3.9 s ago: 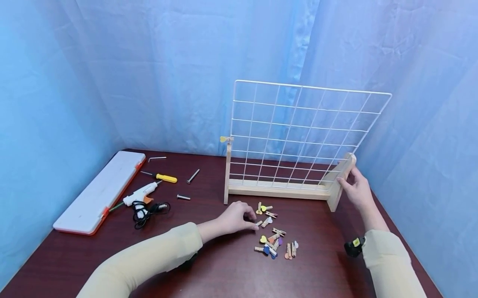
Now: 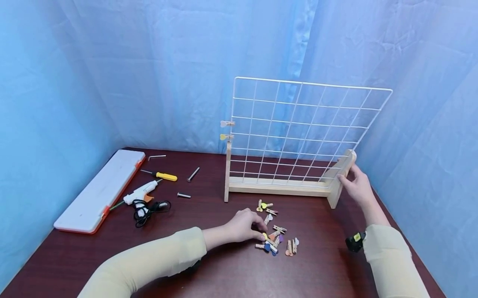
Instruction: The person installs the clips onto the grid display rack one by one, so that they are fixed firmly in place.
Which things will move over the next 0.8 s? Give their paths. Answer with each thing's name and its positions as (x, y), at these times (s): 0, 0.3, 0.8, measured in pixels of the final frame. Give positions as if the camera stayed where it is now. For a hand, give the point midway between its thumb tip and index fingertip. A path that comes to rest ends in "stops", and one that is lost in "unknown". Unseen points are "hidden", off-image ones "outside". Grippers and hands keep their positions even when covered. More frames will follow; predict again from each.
yellow heart clip: (267, 238) (268, 240) (258, 224)
left hand: (270, 233) (268, 236) (259, 220)

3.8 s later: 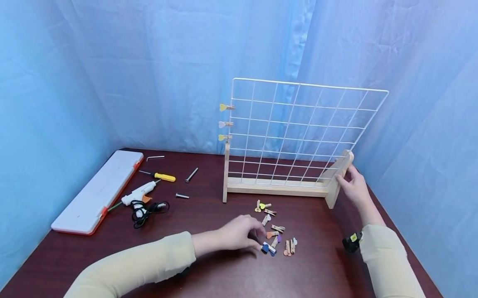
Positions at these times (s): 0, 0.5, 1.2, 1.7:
navy heart clip: (264, 248) (263, 245) (257, 236) (244, 184)
left hand: (267, 239) (273, 251) (265, 236) (249, 181)

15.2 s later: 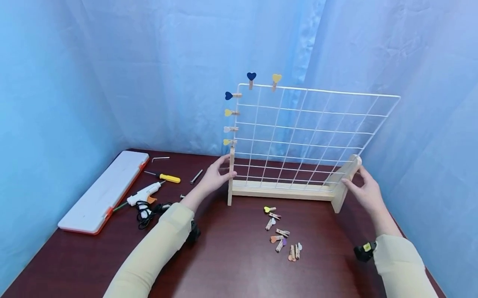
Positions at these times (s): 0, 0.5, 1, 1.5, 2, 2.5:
bright yellow heart clip: (269, 209) (269, 209) (269, 209) (267, 209) (269, 205) (292, 146)
right hand: (350, 170) (348, 174) (283, 200) (266, 209) (271, 203) (295, 142)

